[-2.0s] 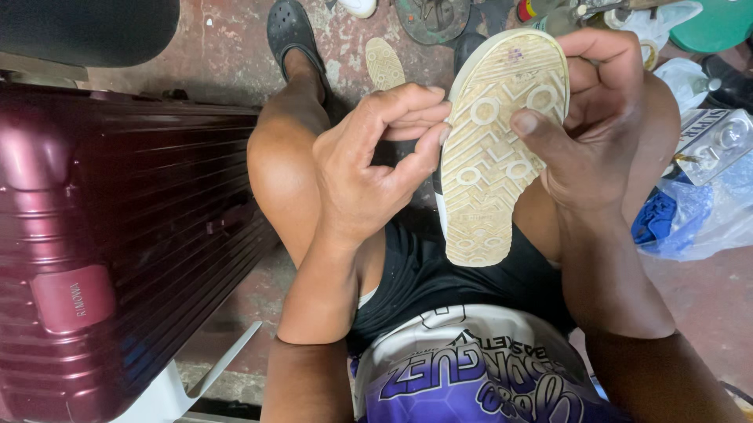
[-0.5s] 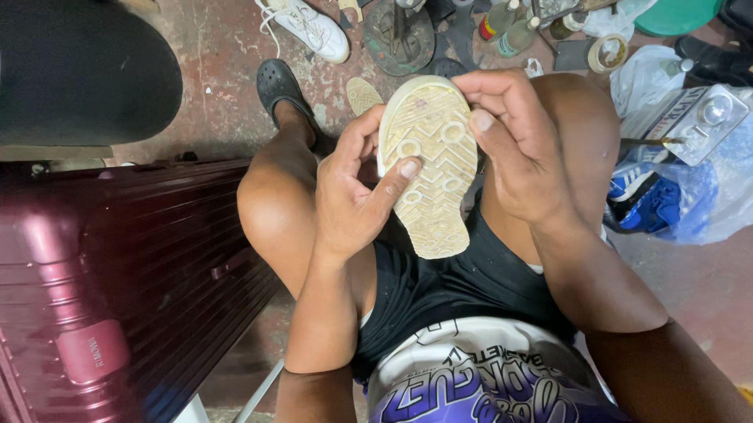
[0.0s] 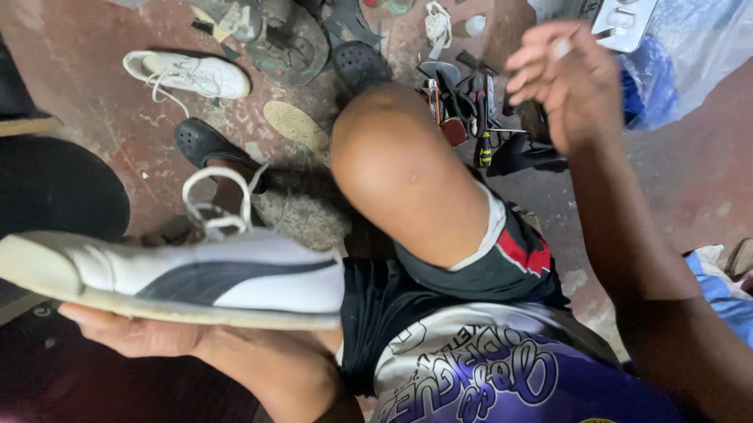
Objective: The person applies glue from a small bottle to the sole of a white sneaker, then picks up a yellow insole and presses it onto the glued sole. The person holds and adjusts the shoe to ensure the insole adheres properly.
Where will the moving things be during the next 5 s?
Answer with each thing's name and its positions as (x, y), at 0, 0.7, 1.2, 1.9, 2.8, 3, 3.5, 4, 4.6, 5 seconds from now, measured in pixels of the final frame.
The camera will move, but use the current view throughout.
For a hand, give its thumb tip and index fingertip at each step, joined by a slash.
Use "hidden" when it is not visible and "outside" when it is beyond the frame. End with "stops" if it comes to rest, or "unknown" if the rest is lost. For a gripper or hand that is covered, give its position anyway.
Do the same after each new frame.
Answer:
white sneaker with black stripe and cream sole: (188, 280) (190, 308) (241, 224) (281, 183) (265, 218) (258, 214) (260, 211) (261, 209) stops
small translucent glue bottle: (475, 25) (482, 1) outside outside (279, 97) (286, 99) (285, 110) (282, 116) stops
left hand: (94, 309)/(109, 266) (96, 293)/(86, 267) (151, 226)/(181, 205) (262, 178)/(225, 129) (250, 197)/(220, 152) (247, 194)/(215, 154) (249, 190)/(218, 149) (252, 188)/(219, 148) stops
right hand: (542, 59)/(535, 44) (487, 84)/(490, 84) outside outside (273, 116)/(260, 79) (281, 113)/(264, 79) (286, 120)/(263, 90) (278, 127)/(258, 99) (277, 119)/(254, 90) (274, 128)/(253, 98)

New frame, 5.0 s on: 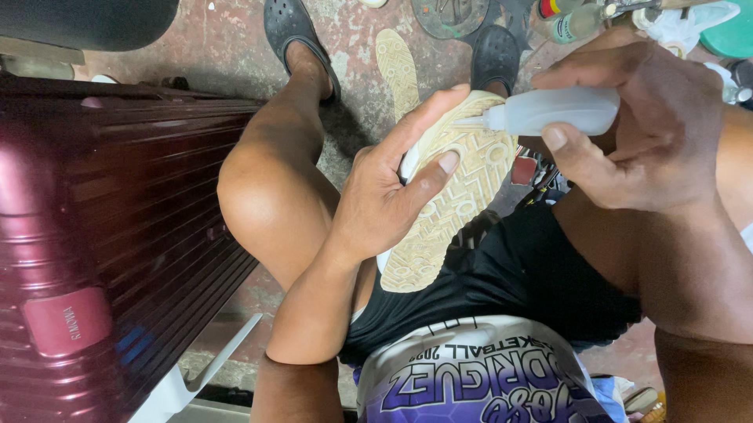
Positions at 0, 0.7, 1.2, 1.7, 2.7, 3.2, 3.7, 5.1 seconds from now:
white sneaker with black stripe and cream sole: (447, 188) (450, 190) (451, 189) (466, 177) (478, 184) (479, 169) (444, 170) (440, 154)
small translucent glue bottle: (553, 112) (554, 115) (575, 100) (592, 36) (546, 23) (556, 12) (573, 71) (540, 85)
left hand: (452, 161)/(452, 100) (452, 163)/(454, 103) (451, 161)/(450, 101) (452, 150)/(446, 78) (462, 142)/(462, 76) (470, 142)/(439, 113) (445, 141)/(417, 102) (453, 134)/(422, 93)
right hand: (542, 120)/(555, 78) (538, 118)/(558, 76) (563, 115)/(587, 67) (616, 63)/(609, 6) (591, 26)/outside (599, 22)/outside (569, 82)/(587, 36) (529, 92)/(554, 44)

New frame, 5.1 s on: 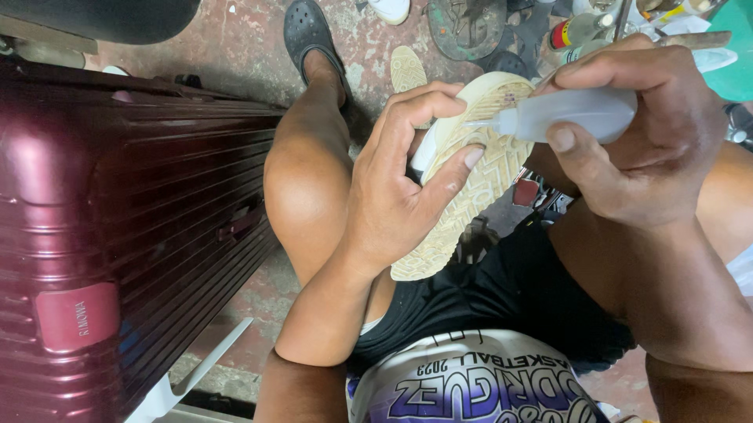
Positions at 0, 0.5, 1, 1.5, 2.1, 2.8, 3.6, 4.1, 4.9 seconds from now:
white sneaker with black stripe and cream sole: (464, 174) (465, 171) (467, 172) (468, 172) (468, 171) (466, 172) (470, 172) (490, 183) (515, 193)
small translucent glue bottle: (567, 115) (579, 118) (571, 120) (574, 120) (571, 120) (575, 122) (586, 120) (635, 49) (603, 42)
left hand: (476, 155)/(452, 113) (474, 153)/(449, 112) (477, 154)/(452, 112) (478, 154)/(453, 112) (477, 153)/(453, 112) (476, 153)/(452, 112) (480, 153)/(456, 111) (484, 166)/(468, 125) (505, 158)/(502, 122)
right hand: (555, 120)/(585, 78) (559, 121)/(601, 80) (553, 126)/(591, 81) (555, 127)/(602, 84) (546, 124)/(590, 79) (555, 133)/(607, 83) (560, 131)/(609, 78) (642, 91)/(653, 29) (638, 38)/(621, 13)

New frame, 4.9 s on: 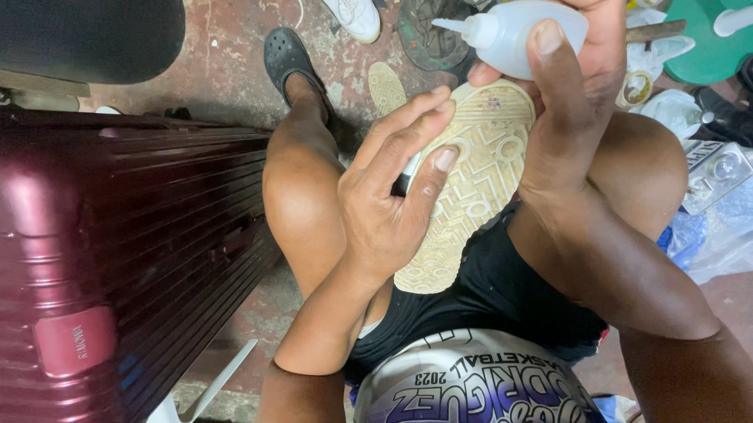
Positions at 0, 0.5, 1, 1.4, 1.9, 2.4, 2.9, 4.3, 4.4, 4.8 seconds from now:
white sneaker with black stripe and cream sole: (466, 183) (462, 187) (477, 167) (469, 170) (464, 172) (460, 172) (485, 206) (494, 307) stops
small translucent glue bottle: (524, 38) (515, 40) (560, 15) (550, 15) (523, 27) (507, 35) (548, 47) (598, 252) (597, 250) (582, 251)
left hand: (453, 152)/(445, 119) (443, 149)/(445, 106) (462, 166)/(439, 116) (448, 160)/(430, 112) (416, 157)/(402, 110) (413, 171)/(388, 112) (432, 201)/(418, 169) (497, 318)/(479, 254) (498, 317)/(481, 253) (497, 311)/(477, 244)
right hand: (547, 31)/(539, 11) (535, 33)/(532, 16) (578, 0)/outside outside (546, 3)/(527, 21) (519, 13)/(491, 44) (566, 22)/(531, 65) (582, 263)/(634, 222) (581, 261)/(631, 220) (564, 264)/(615, 223)

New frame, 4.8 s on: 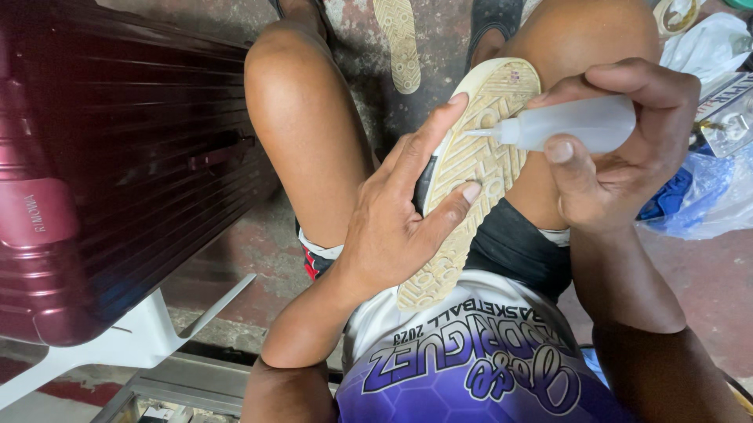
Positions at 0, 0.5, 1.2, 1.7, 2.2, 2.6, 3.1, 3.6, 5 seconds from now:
small translucent glue bottle: (567, 126) (563, 127) (564, 130) (558, 135) (558, 138) stops
right hand: (545, 139)/(607, 91) (541, 139)/(601, 93) (538, 142)/(601, 96) (534, 141)/(596, 99) (536, 145)/(600, 100) (536, 143)/(599, 102) (532, 145)/(597, 103) (538, 149)/(611, 103) (541, 150)/(611, 101)

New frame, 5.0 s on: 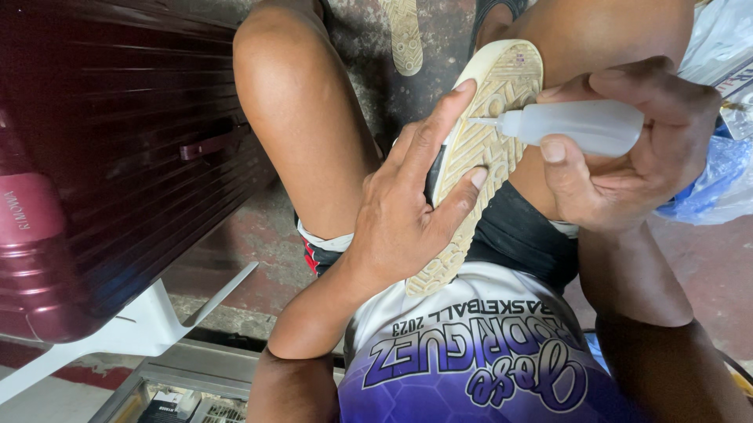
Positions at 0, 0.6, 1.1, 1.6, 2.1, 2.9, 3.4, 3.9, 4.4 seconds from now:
white sneaker with black stripe and cream sole: (474, 165) (482, 157) (494, 150) (498, 148) (483, 159) (493, 157) stops
small translucent glue bottle: (573, 126) (611, 110) (628, 95) (640, 91) (666, 70) (638, 102) (622, 104) (632, 103) (621, 103)
left hand: (478, 175)/(454, 95) (478, 177)/(440, 118) (485, 164)/(461, 115) (485, 158)/(452, 106) (486, 149)/(459, 60) (483, 155)/(468, 73) stops
right hand: (549, 138)/(626, 84) (584, 123)/(657, 70) (623, 111)/(680, 57) (629, 105)/(683, 46) (668, 84)/(703, 36) (608, 105)/(669, 66) (591, 105)/(667, 68) (600, 106)/(673, 64) (586, 113)/(634, 72)

